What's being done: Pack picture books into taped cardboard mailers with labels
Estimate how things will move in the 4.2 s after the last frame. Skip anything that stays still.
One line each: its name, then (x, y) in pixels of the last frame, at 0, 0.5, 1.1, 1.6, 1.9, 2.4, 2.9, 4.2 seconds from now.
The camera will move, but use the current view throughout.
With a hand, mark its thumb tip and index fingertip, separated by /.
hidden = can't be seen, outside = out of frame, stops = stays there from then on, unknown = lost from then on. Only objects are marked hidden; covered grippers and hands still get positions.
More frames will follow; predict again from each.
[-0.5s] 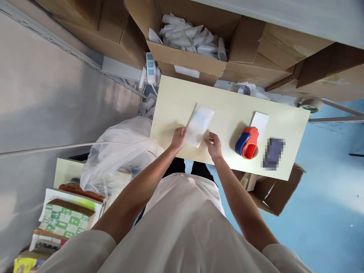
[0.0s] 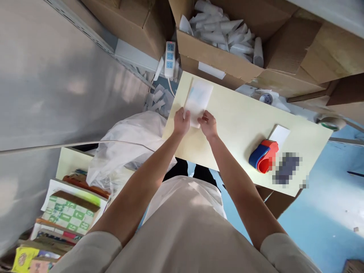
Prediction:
white wrapped packet: (198, 101) (193, 88) stops
left hand: (192, 114)/(190, 113) (185, 103)/(181, 101) (192, 175)/(191, 168) (154, 240)/(153, 228) outside/(125, 269) outside outside outside

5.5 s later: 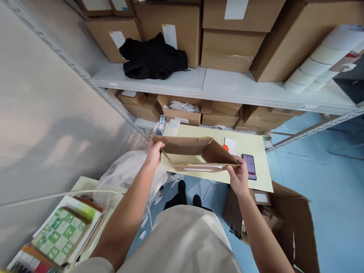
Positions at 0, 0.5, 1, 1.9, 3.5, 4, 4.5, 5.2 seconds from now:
small cardboard box with white labels: (196, 155) (192, 140) (191, 137) (192, 147) (192, 146) (187, 150) (181, 150) (181, 150)
blue and orange tape dispenser: (226, 148) (226, 148) (226, 148) (226, 148) (223, 152) (203, 145) (203, 146) (205, 149)
left hand: (162, 143)/(159, 141) (172, 132)/(173, 128) (172, 142)/(174, 130) (174, 155)/(175, 153) (189, 162)/(191, 145) (189, 163)/(191, 148) (193, 139)/(196, 142) (170, 146)/(171, 149)

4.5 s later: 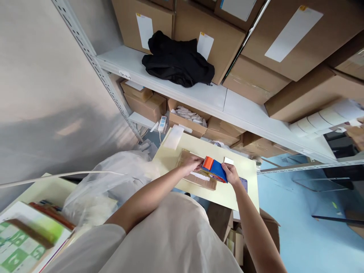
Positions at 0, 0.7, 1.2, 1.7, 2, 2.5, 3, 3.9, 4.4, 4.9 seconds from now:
small cardboard box with white labels: (197, 173) (197, 173) (199, 170) (202, 167) (209, 167) (209, 158) (202, 160) (201, 161) (201, 165) (204, 160)
blue and orange tape dispenser: (214, 169) (216, 171) (215, 171) (222, 171) (232, 178) (233, 170) (227, 177) (233, 187) stops
left hand: (205, 159)/(206, 162) (175, 158)/(175, 162) unknown
right hand: (221, 163)/(224, 173) (220, 166)/(226, 176) (221, 166)/(226, 176) (224, 169)/(229, 178) (233, 176)/(235, 185) (229, 171)/(232, 179) (216, 174)/(219, 179) (207, 178)/(214, 166) (218, 163)/(218, 161) (216, 180)/(216, 172)

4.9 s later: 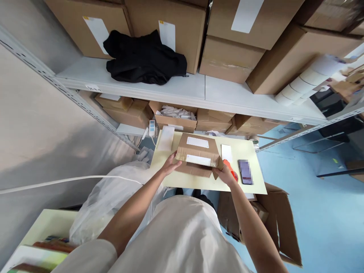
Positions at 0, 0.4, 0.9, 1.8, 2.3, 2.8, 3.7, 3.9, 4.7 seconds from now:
white wrapped packet: (166, 139) (166, 139) (166, 139) (166, 139) (166, 139) (168, 138) (203, 156) (202, 160) (200, 161)
small cardboard box with white labels: (197, 154) (198, 165) (198, 162) (200, 154) (201, 156) stops
left hand: (182, 161)/(178, 150) (187, 163)/(174, 147) (173, 155)/(168, 143) (190, 170)/(180, 151) (163, 146)/(167, 147) (165, 146)/(162, 143) (189, 154)/(195, 151) (195, 157)/(198, 150) (178, 182)/(185, 161)
right hand: (215, 169)/(215, 162) (221, 163)/(221, 156) (225, 162)/(224, 153) (215, 159)/(220, 148) (211, 172)/(222, 154) (211, 172)/(222, 156) (211, 172)/(221, 157) (210, 172)/(221, 157) (226, 180)/(216, 164)

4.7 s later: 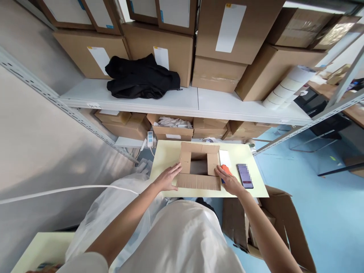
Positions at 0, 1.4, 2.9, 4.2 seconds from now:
blue and orange tape dispenser: (226, 173) (226, 173) (215, 157) (217, 161)
left hand: (178, 191)/(183, 169) (188, 170)/(188, 158) (202, 154)/(202, 156) (190, 164)/(182, 159)
right hand: (225, 185)/(215, 170) (213, 166)/(211, 159) (217, 153)/(223, 159) (220, 159)/(228, 164)

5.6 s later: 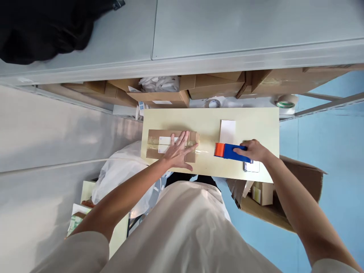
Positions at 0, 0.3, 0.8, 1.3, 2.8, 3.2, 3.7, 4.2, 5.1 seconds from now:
small cardboard box with white labels: (172, 145) (171, 146) (166, 150) (167, 150) (166, 145) (178, 141) (185, 146) (192, 155) (183, 149)
blue and orange tape dispenser: (231, 152) (208, 151) (221, 157) (221, 167) (217, 159) (220, 154) (224, 154) (205, 183) (192, 174)
left hand: (192, 170)/(196, 144) (197, 173)/(199, 147) (191, 157)/(188, 135) (149, 154)/(147, 140) (176, 136)/(175, 126) (204, 132)/(205, 126) (223, 141)/(217, 142) (201, 148)/(200, 147) (193, 147)/(192, 144)
right hand: (229, 149)/(243, 154) (202, 146)/(209, 146) (222, 160)/(225, 162) (195, 167)/(206, 149) (214, 164)/(221, 158) (222, 163)/(222, 163) (229, 163)/(224, 164) (210, 180)/(201, 183) (198, 173)/(190, 180)

